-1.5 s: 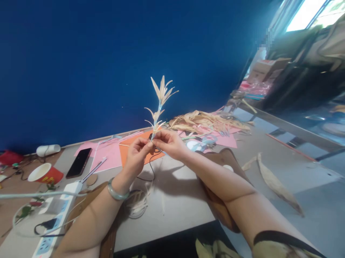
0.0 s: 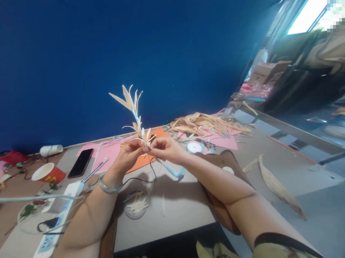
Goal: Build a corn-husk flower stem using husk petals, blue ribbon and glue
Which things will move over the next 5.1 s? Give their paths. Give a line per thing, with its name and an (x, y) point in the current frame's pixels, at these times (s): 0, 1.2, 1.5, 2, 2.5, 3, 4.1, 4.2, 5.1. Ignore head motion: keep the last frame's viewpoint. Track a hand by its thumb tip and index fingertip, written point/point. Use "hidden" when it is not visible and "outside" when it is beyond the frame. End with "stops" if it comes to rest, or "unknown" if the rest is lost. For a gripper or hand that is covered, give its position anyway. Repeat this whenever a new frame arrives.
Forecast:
corn-husk flower stem: (137, 119) (141, 120) (141, 120) (145, 119) (153, 121) (144, 126) (136, 126) (137, 125) (141, 124)
light blue ribbon: (171, 171) (175, 164) (177, 162) (171, 167) (175, 163) (162, 169) (163, 168) (163, 168) (160, 168)
left hand: (148, 147)/(145, 150) (149, 144)/(146, 149) (148, 145)/(144, 149) (150, 146)/(146, 150) (158, 144)/(156, 147) (153, 145)/(150, 148) (150, 142)/(148, 146) (150, 142)/(148, 145) (148, 142)/(144, 146)
right hand: (147, 151)/(152, 153) (157, 146)/(160, 149) (158, 150)/(161, 149) (155, 158)/(148, 144) (159, 147)/(157, 150) (152, 150)/(154, 149) (147, 146)/(152, 148) stops

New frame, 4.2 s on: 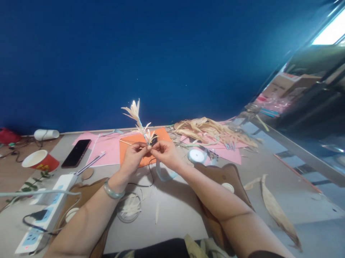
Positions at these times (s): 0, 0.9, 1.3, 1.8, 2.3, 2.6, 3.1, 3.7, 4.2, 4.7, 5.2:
corn-husk flower stem: (140, 125) (146, 124) (141, 125) (152, 123) (148, 126) (141, 127) (135, 126) (141, 126) (149, 119) (146, 119) (143, 118)
light blue ribbon: (162, 176) (159, 175) (161, 175) (163, 177) (165, 179) (163, 174) (161, 170) (160, 172) (165, 173) (163, 174) (171, 172)
left hand: (153, 146)/(150, 148) (150, 145)/(145, 148) (152, 146)/(147, 151) (151, 153)/(155, 149) (153, 161)/(156, 159) (152, 155)/(153, 153) (152, 149)/(146, 154) (153, 149)/(144, 154) (152, 149)/(156, 151) (152, 148)/(153, 149) (148, 146)/(148, 147)
right hand: (149, 149)/(153, 152) (148, 151)/(153, 155) (149, 151)/(153, 154) (149, 155)/(152, 156) (152, 161)/(157, 161) (149, 155)/(154, 157) (148, 152)/(154, 156) (148, 155)/(152, 157) (151, 150)/(155, 152) (149, 151)/(154, 153) (150, 154)/(152, 151)

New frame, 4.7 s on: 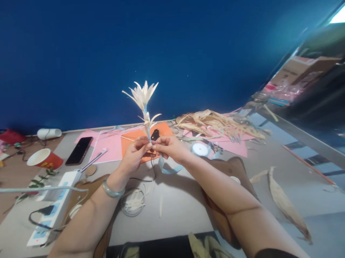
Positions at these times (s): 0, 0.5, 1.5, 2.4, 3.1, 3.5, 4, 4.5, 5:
corn-husk flower stem: (146, 113) (143, 112) (152, 115) (136, 117) (133, 119) (138, 114) (136, 116) (128, 122) (132, 117)
light blue ribbon: (166, 169) (174, 167) (175, 166) (173, 169) (173, 170) (175, 168) stops
left hand: (153, 143)/(155, 144) (149, 141)/(150, 142) (152, 144)/(152, 145) (153, 145)/(146, 148) (153, 143)/(145, 147) (154, 145)/(157, 142) (150, 141)/(145, 146) (152, 142)/(146, 148) (154, 148)/(156, 144)

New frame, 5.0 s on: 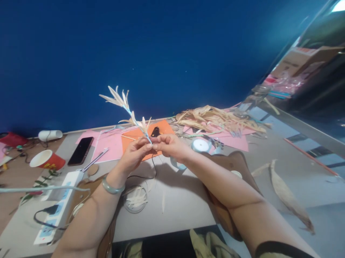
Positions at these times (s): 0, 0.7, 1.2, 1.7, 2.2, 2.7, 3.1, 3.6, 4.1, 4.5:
corn-husk flower stem: (131, 115) (138, 108) (138, 110) (135, 113) (136, 113) (136, 117) (139, 116) stops
light blue ribbon: (177, 164) (178, 163) (179, 162) (178, 162) (167, 152) (165, 157) (166, 158) (168, 159) (174, 151) (175, 152)
left hand: (154, 145)/(156, 141) (151, 140)/(148, 144) (150, 140)/(146, 142) (151, 144)/(145, 144) (149, 143)/(143, 141) (148, 145)/(142, 142) stops
right hand: (151, 146)/(157, 148) (151, 143)/(156, 146) (152, 141)/(155, 144) (151, 141)/(156, 144) (156, 140)/(157, 143) (164, 133)/(161, 132) (227, 129)/(225, 129) (209, 138)/(214, 140) unknown

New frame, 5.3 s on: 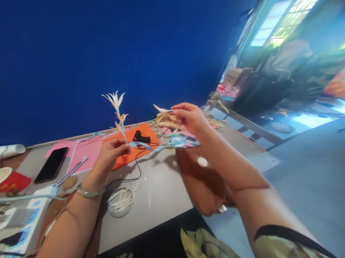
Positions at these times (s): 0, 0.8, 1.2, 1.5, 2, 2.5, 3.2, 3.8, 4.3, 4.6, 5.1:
corn-husk flower stem: (120, 118) (107, 114) (117, 116) (121, 116) (123, 119) (126, 122) (127, 120) (124, 119) stops
light blue ribbon: (150, 148) (132, 139) (134, 146) (134, 146) (135, 149) stops
small corn-husk petal cluster: (162, 110) (132, 123) (132, 133) (132, 134) (135, 138) stops
left hand: (131, 145)/(127, 143) (128, 138)/(126, 139) (133, 141)/(130, 141) (133, 143)/(131, 143) (134, 145)/(131, 146) (136, 148)/(133, 148) (136, 148)/(134, 148) (137, 149)/(134, 147) (135, 149)/(133, 147) (135, 149)/(133, 146) (135, 148)/(131, 143)
right hand: (171, 111)/(172, 109) (132, 134)/(136, 135) (129, 141)/(133, 143) (130, 143)/(134, 144) (131, 148)/(133, 149) (133, 149)/(136, 150) (130, 150)/(135, 148) (133, 149)/(136, 148) (131, 147)/(135, 148) stops

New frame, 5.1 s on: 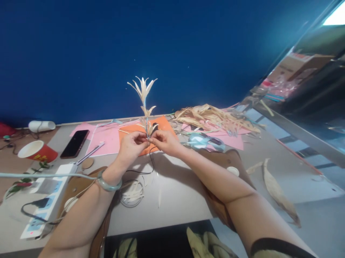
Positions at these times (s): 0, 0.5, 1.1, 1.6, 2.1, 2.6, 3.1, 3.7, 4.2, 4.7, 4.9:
corn-husk flower stem: (144, 108) (144, 105) (143, 106) (138, 104) (132, 104) (130, 105) (133, 109) (120, 120) (129, 105) (156, 108) (159, 109)
light blue ribbon: (150, 143) (150, 142) (150, 142) (150, 142) (151, 145) (151, 143) (149, 143) (179, 143) (149, 143) stops
small corn-husk petal cluster: (152, 131) (152, 130) (152, 129) (150, 129) (150, 132) (148, 131) (146, 130) (142, 129) (144, 132) (147, 129) (148, 131)
left hand: (152, 142)/(148, 137) (152, 145)/(150, 137) (150, 142)/(149, 137) (150, 135)/(146, 135) (152, 144)/(149, 141) (153, 140)/(148, 141) (148, 139)/(148, 140) (147, 137)/(146, 141) (149, 141)/(149, 140) (154, 139)/(149, 142) (156, 141)/(153, 143)
right hand: (148, 139)/(153, 142) (148, 139)/(154, 142) (151, 139)/(152, 142) (149, 139)/(153, 142) (150, 146)/(154, 147) (148, 142)/(153, 145) (147, 143)/(152, 144) (151, 141)/(150, 143) (147, 144)/(152, 147) (146, 145)/(154, 146) (150, 146)/(153, 147)

